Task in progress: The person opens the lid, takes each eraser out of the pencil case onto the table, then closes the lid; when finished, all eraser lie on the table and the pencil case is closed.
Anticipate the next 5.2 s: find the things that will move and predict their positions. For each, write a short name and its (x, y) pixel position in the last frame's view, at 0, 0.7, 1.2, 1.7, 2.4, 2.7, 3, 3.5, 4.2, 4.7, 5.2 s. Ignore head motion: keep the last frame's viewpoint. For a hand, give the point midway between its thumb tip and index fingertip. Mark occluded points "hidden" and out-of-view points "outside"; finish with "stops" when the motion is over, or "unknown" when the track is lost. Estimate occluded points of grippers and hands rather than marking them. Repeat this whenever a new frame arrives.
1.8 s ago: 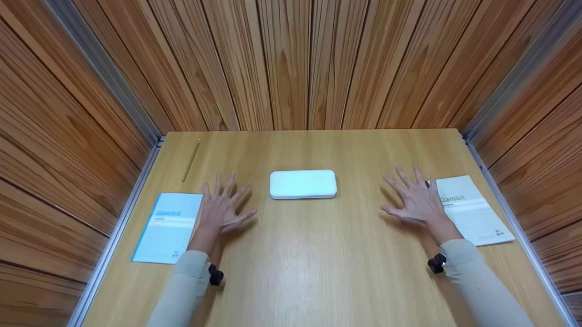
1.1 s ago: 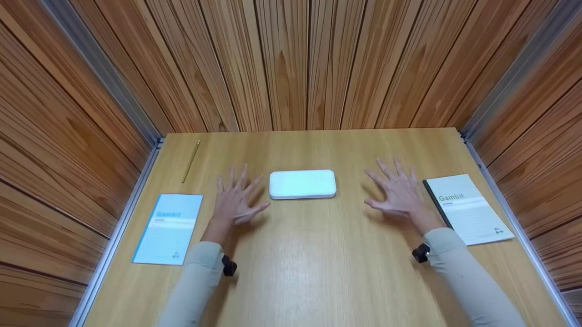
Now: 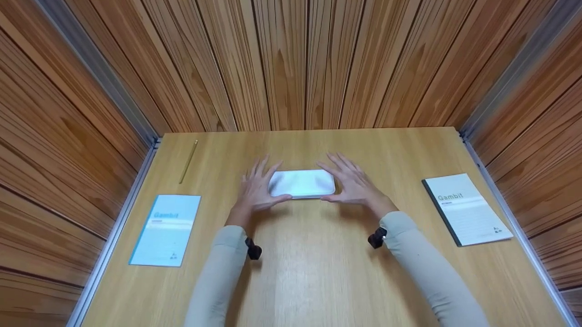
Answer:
left hand: (291, 179) (289, 186) (288, 189) (290, 192) (290, 192) (291, 192) (292, 192) (291, 192) (291, 192) (289, 190) (286, 186)
right hand: (323, 181) (316, 188) (314, 191) (310, 194) (316, 195) (317, 195) (318, 195) (318, 195) (318, 193) (321, 183) (323, 174)

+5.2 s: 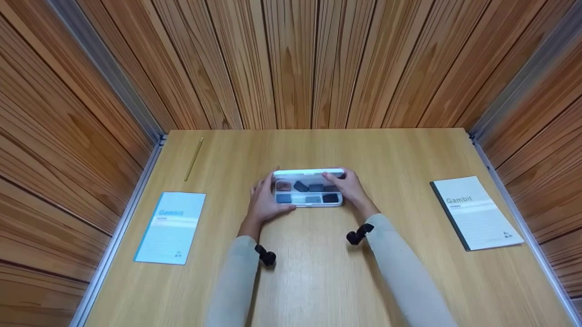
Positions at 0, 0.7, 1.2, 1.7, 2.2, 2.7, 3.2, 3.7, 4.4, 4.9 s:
right hand: (329, 174) (332, 163) (333, 164) (343, 173) (347, 178) (337, 187) (332, 191) (329, 191) (331, 191) (333, 188)

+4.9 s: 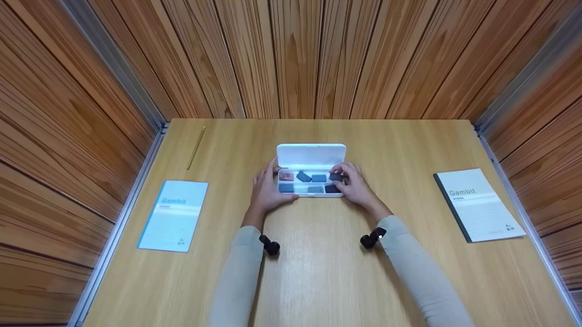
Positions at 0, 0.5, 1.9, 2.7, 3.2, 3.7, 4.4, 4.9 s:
gray eraser: (336, 177) (341, 170) (365, 170) stops
right hand: (336, 178) (343, 171) (367, 169) (335, 175) (322, 178) (319, 180) (322, 180) (324, 176)

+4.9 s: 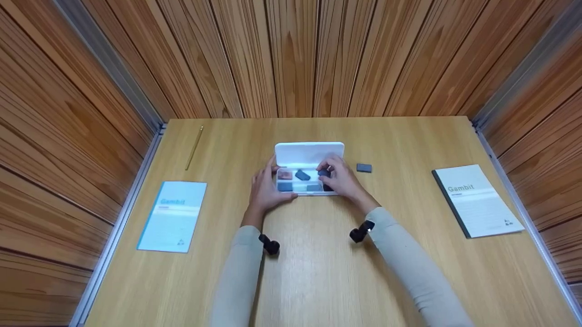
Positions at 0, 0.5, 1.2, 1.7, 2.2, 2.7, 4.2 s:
blue-gray eraser: (325, 173) (341, 167) (379, 164) (386, 168) (382, 169) hidden (383, 170)
right hand: (323, 175) (341, 168) (379, 164) (386, 168) (384, 168) (362, 172) (306, 177)

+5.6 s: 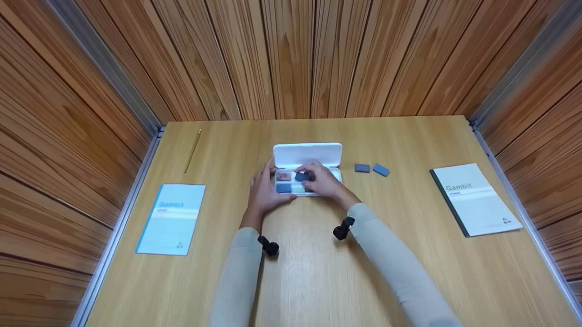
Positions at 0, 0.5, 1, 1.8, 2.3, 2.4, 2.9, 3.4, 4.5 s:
blue-gray eraser: (302, 176) (303, 176) (308, 172) (333, 165) (357, 163) (361, 162) (390, 165) (396, 168) (397, 168)
right hand: (303, 179) (307, 175) (312, 172) (338, 165) (363, 162) (368, 162) (396, 163) (402, 166) (391, 164)

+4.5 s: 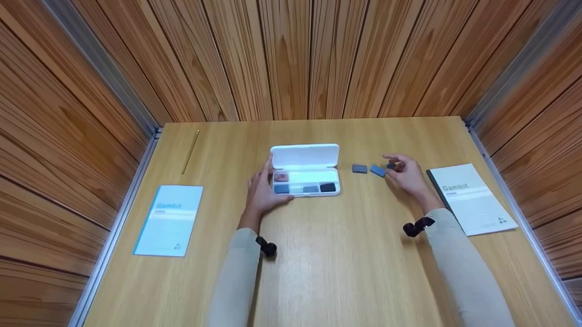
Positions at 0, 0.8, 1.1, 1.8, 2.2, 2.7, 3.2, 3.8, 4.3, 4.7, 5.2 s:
right hand: (389, 165) (347, 170) (332, 171) (307, 176) (297, 179) (289, 180) (288, 182) (286, 182) (288, 181) stops

